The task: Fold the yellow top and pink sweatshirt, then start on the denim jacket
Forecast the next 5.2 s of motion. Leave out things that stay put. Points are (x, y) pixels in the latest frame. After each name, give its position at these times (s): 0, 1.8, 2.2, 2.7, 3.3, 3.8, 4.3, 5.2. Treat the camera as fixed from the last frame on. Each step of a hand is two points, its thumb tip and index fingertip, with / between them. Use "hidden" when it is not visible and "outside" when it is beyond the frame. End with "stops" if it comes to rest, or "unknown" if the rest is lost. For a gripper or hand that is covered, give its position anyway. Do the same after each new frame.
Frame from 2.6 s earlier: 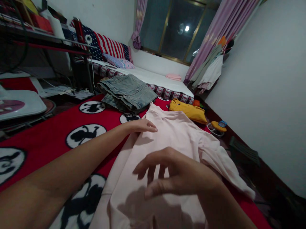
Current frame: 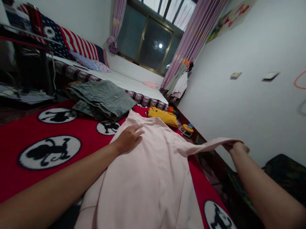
pink sweatshirt: (148, 167) (133, 164) (135, 161) (137, 156) (136, 161) (136, 166) (129, 158) (131, 161)
right hand: (228, 127)/(220, 125) (136, 178)/(133, 164) (154, 140)/(152, 137) (161, 123)/(161, 123) (155, 123)/(156, 121) (143, 136)/(144, 130) (138, 135)/(140, 131) (157, 128)/(152, 128)

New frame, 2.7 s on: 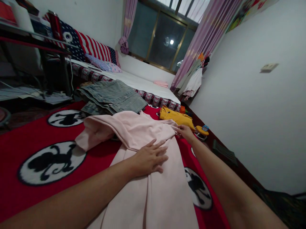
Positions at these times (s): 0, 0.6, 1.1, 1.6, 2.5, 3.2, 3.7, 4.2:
pink sweatshirt: (148, 167) (147, 172) (146, 180) (138, 171) (141, 180) (145, 185) (146, 185) (145, 176)
left hand: (164, 172)/(168, 160) (164, 176)/(168, 151) (149, 140)/(153, 133) (117, 111)/(122, 109) (156, 146)/(148, 141) (163, 199)/(170, 181) (174, 150)/(172, 146) (155, 158)/(155, 142)
right hand: (175, 128)/(175, 127) (167, 127)/(168, 124) (155, 143)/(156, 136) (149, 142)/(151, 136) (171, 134)/(166, 133) (171, 136)/(167, 136) (167, 145)/(167, 136) (166, 144)/(163, 137)

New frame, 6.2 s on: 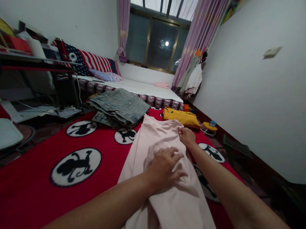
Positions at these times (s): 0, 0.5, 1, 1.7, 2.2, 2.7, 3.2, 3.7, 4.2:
pink sweatshirt: (162, 159) (160, 178) (162, 177) (162, 178) (165, 177) (166, 130) (163, 146) (160, 157) (154, 152)
left hand: (188, 173)/(186, 158) (154, 143)/(155, 139) (196, 224)/outside outside/(141, 215) outside unknown
right hand: (180, 131)/(178, 130) (169, 154)/(162, 148) (202, 198)/(188, 194) outside/(172, 211) outside/(177, 220) (190, 131)/(187, 129) (185, 146)/(185, 139) (181, 139)/(180, 134) (179, 138)/(176, 134)

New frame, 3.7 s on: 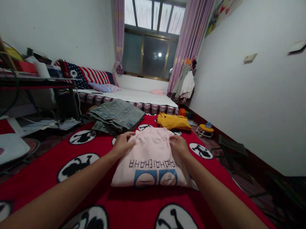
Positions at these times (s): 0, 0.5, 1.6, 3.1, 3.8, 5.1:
pink sweatshirt: (153, 158) (148, 154) (149, 154) (152, 145) hidden (164, 155)
left hand: (137, 140)/(135, 133) (133, 142)/(134, 138) (138, 146)/(131, 135) (121, 134)/(125, 137) (118, 132)/(123, 134) (147, 152)/(148, 158)
right hand: (172, 140)/(171, 136) (171, 139)/(168, 136) (169, 147)/(169, 141) (147, 135)/(148, 134) unknown

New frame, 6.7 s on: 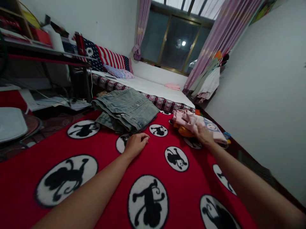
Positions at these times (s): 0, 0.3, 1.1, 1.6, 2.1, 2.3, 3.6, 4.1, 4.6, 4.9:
denim jacket: (126, 110) (126, 110) (131, 109) (131, 113) (147, 155) (151, 166) (146, 168) (151, 165) (156, 162) (159, 168)
left hand: (147, 138)/(149, 138) (147, 137)/(149, 138) (128, 115)/(123, 114) (156, 106)/(150, 114) outside outside/(191, 226) (161, 148)/(158, 147) (109, 108)/(103, 97) (127, 115)/(124, 117) (141, 136)/(141, 123)

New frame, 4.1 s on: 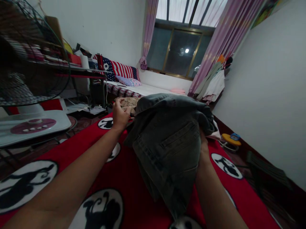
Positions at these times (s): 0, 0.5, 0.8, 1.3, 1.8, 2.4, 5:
denim jacket: (159, 145) (162, 145) (164, 146) (158, 147) (168, 142) (163, 150) (171, 154)
left hand: (129, 106)/(125, 99) (142, 110)/(139, 113) (151, 124)/(150, 117) (138, 106)/(139, 104) (134, 105)/(135, 101) (158, 166)/(158, 167) (154, 178)/(161, 159)

